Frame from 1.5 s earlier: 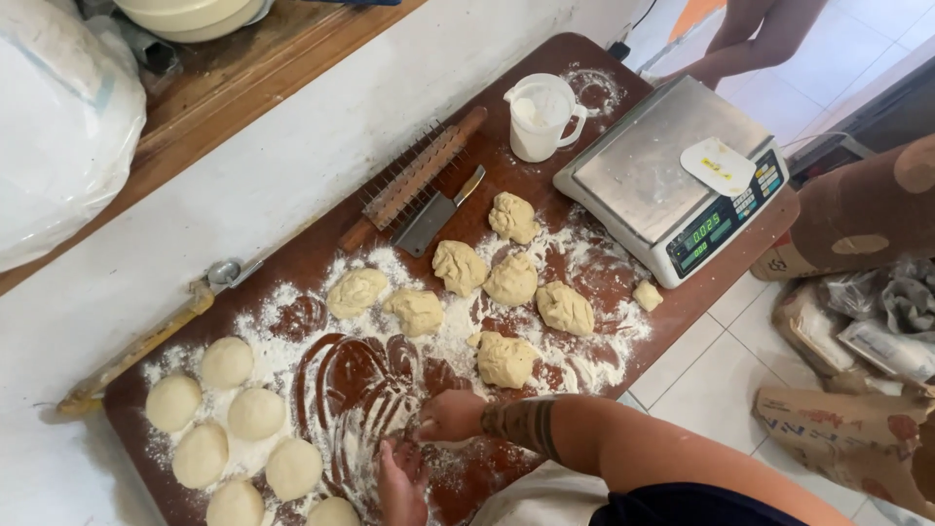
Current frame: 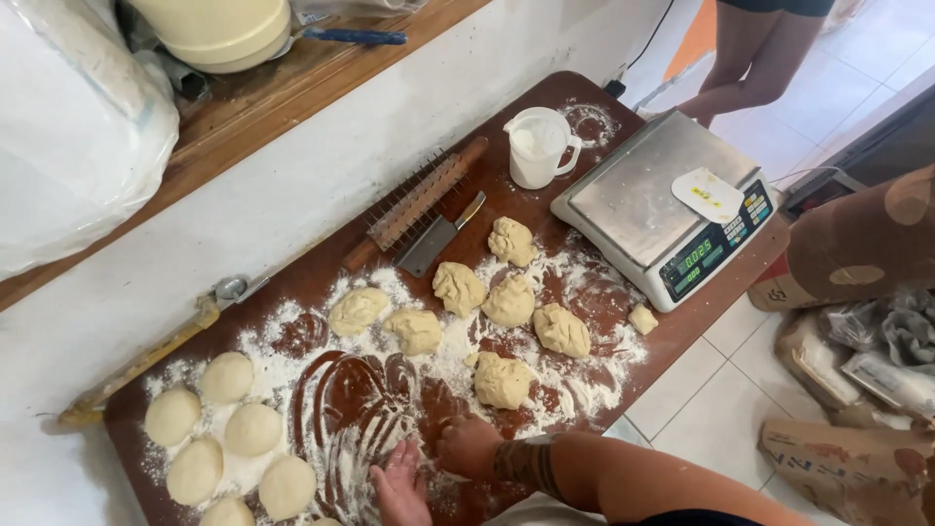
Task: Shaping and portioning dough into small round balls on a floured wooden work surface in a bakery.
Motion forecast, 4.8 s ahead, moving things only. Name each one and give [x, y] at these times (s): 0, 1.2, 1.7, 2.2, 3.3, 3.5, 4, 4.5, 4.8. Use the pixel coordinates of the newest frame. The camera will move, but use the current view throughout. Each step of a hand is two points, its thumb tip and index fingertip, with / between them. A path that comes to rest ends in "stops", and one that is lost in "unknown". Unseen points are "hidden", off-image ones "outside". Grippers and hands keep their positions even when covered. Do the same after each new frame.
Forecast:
smooth dough ball: hidden [421, 475] [431, 473] [440, 470] [428, 479] [403, 467] [400, 443] [404, 460] [402, 451]
right hand: [456, 461]/[455, 459] [408, 497]/[408, 477] [400, 466]/[416, 452] [419, 466]/[431, 452] [406, 465]/[409, 467] [413, 458]/[404, 421] [489, 432]/[489, 418] [453, 453]/[450, 433] [370, 459]/[383, 441]

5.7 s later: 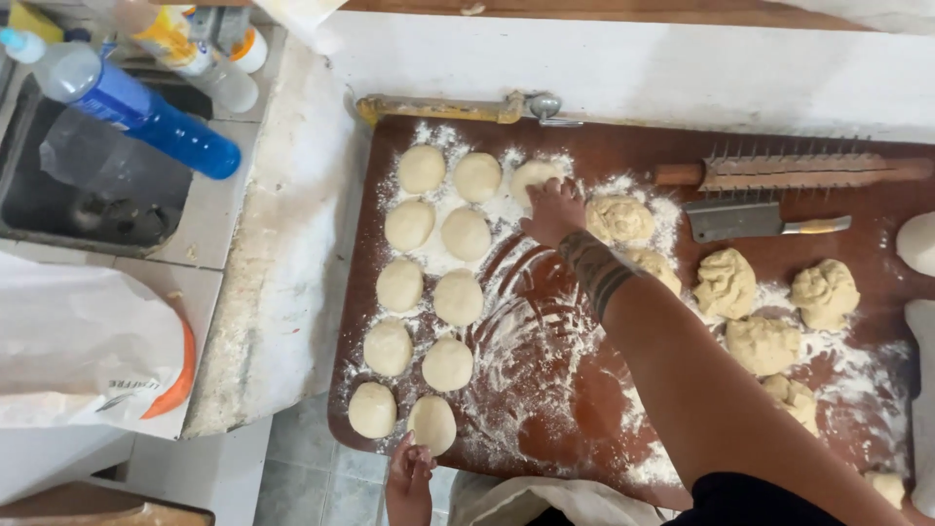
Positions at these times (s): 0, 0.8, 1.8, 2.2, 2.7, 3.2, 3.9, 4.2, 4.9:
dough portion: [619, 219] [571, 331] [525, 392] [562, 405] [553, 391] [553, 403] [532, 373] [567, 383] [555, 394]
left hand: [421, 453]/[411, 435] [478, 443]/[466, 418] [490, 378]/[508, 362] [560, 396]/[564, 397] [562, 381]/[551, 366] [564, 370]/[568, 377] [534, 339]/[543, 353] [566, 358]/[564, 338] [554, 361]/[556, 352]
right hand: [521, 223]/[527, 183] [576, 351]/[562, 331] [522, 389]/[523, 362] [563, 428]/[586, 383] [584, 400]/[599, 384] [597, 389]/[573, 384] [626, 405]/[597, 366] [595, 368]/[575, 372] [599, 382]/[585, 356]

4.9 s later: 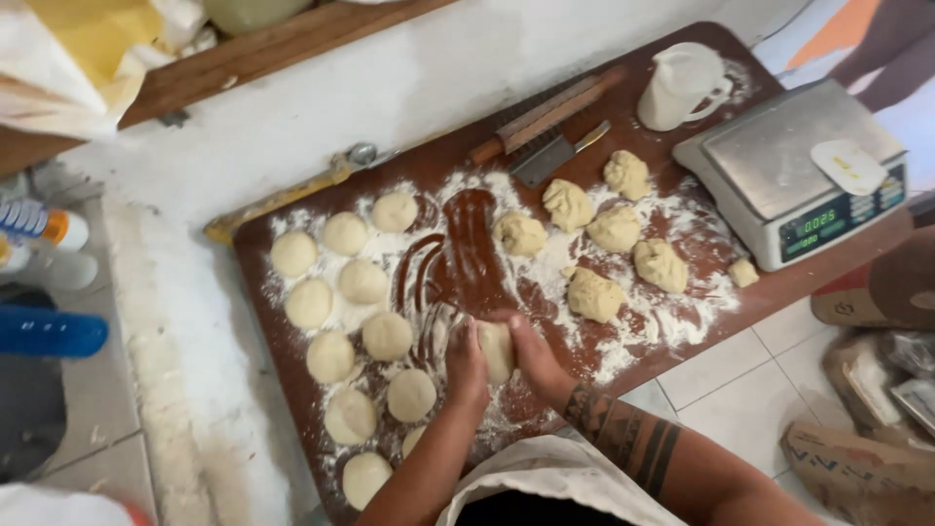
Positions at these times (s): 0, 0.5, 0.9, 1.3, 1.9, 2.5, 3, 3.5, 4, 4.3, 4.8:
dough portion: [495, 351] [524, 349] [500, 359] [501, 351] [488, 351] [478, 367] [503, 365] [472, 332] [466, 358] [476, 333] [519, 323]
left hand: [471, 320]/[474, 318] [451, 341]/[441, 340] [473, 332]/[490, 352] [465, 332]/[460, 331] [468, 337]/[475, 349] [455, 338]/[467, 346] [454, 346]/[461, 350] [443, 331]/[447, 335] [442, 338]/[453, 341] [460, 333]/[451, 334] [463, 360]/[460, 357]
right hand: [512, 313]/[497, 307] [513, 378]/[519, 348] [502, 321]/[497, 328] [501, 354]/[512, 348] [478, 348]/[477, 333] [485, 339]/[480, 345] [473, 349]/[484, 362] [470, 331]/[469, 316] [460, 325]/[460, 324] [473, 320]/[475, 317] [506, 305]/[510, 312]

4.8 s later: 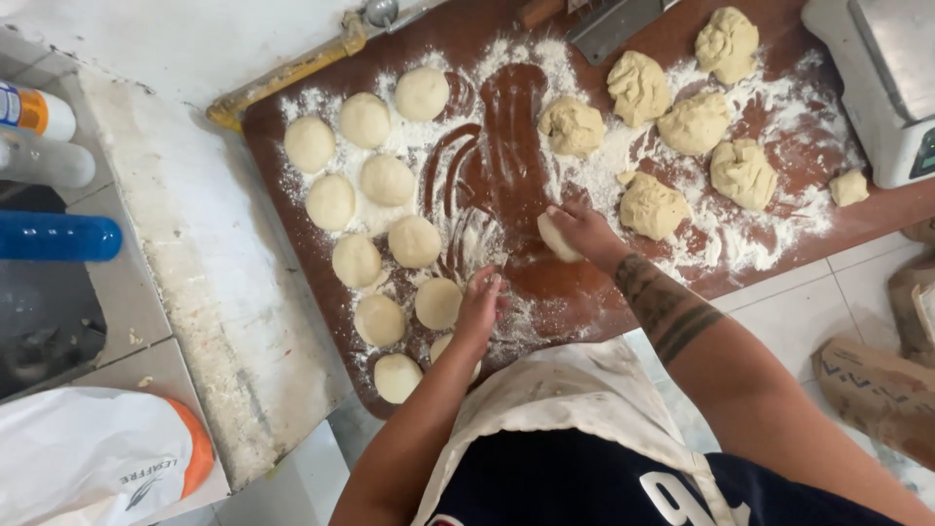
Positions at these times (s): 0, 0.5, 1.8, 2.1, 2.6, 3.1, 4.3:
dough portion: [561, 235] [530, 290] [690, 278] [686, 294] [667, 312] [589, 296] [551, 296]
left hand: [496, 274]/[492, 268] [511, 253]/[523, 261] [620, 276]/[634, 273] [633, 262]/[679, 249] [625, 268]/[669, 262] [542, 269]/[571, 260] [533, 254]/[552, 262]
right hand: [549, 215]/[551, 222] [569, 259]/[543, 260] [694, 255]/[667, 264] [727, 329]/[693, 272] [693, 311]/[681, 298] [615, 321]/[603, 276] [529, 291]/[550, 274]

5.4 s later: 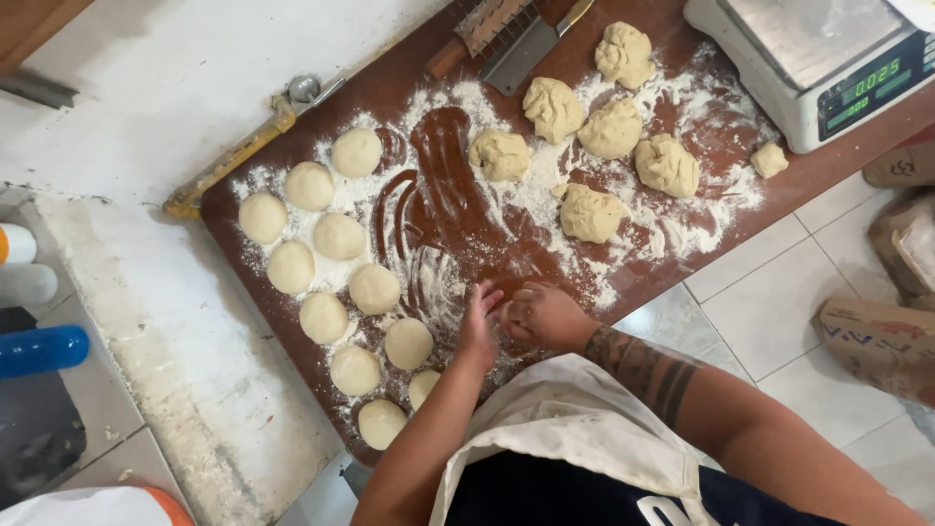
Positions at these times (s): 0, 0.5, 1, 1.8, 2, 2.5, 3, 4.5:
left hand: [475, 283]/[492, 278] [479, 282]/[486, 271] [458, 283]/[488, 279] [464, 283]/[494, 272] [459, 284]/[484, 274] [458, 291]/[495, 281] [466, 289]/[497, 278] [464, 285]/[507, 277]
right hand: [504, 325]/[515, 317] [511, 315]/[525, 304] [496, 313]/[512, 301] [476, 320]/[488, 305] [510, 317]/[523, 305] [500, 328]/[514, 315] [498, 320]/[506, 307] [481, 320]/[496, 309]

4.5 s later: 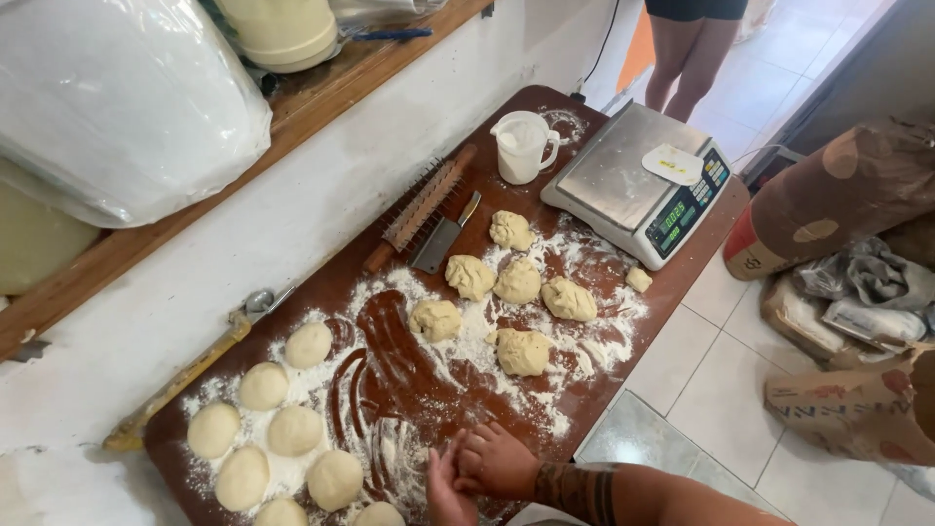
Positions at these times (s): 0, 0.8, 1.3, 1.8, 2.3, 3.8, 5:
dough portion: hidden hidden [434, 486] [414, 472] [441, 481] [348, 387] [348, 387]
rough dough lump: [434, 320] [434, 320] [434, 320] [434, 320] [434, 320] [427, 326] [468, 435]
left hand: [425, 452]/[465, 434] [434, 463]/[450, 456] [412, 470]/[414, 474] [428, 447]/[408, 428] [450, 487]/[428, 461] outside [469, 497]/[456, 492]
right hand: [448, 484]/[461, 470] [468, 484]/[483, 472] [513, 462]/[513, 442] [558, 471]/[561, 462] [554, 459]/[558, 455] [456, 339]/[419, 322] [470, 440]/[455, 437]

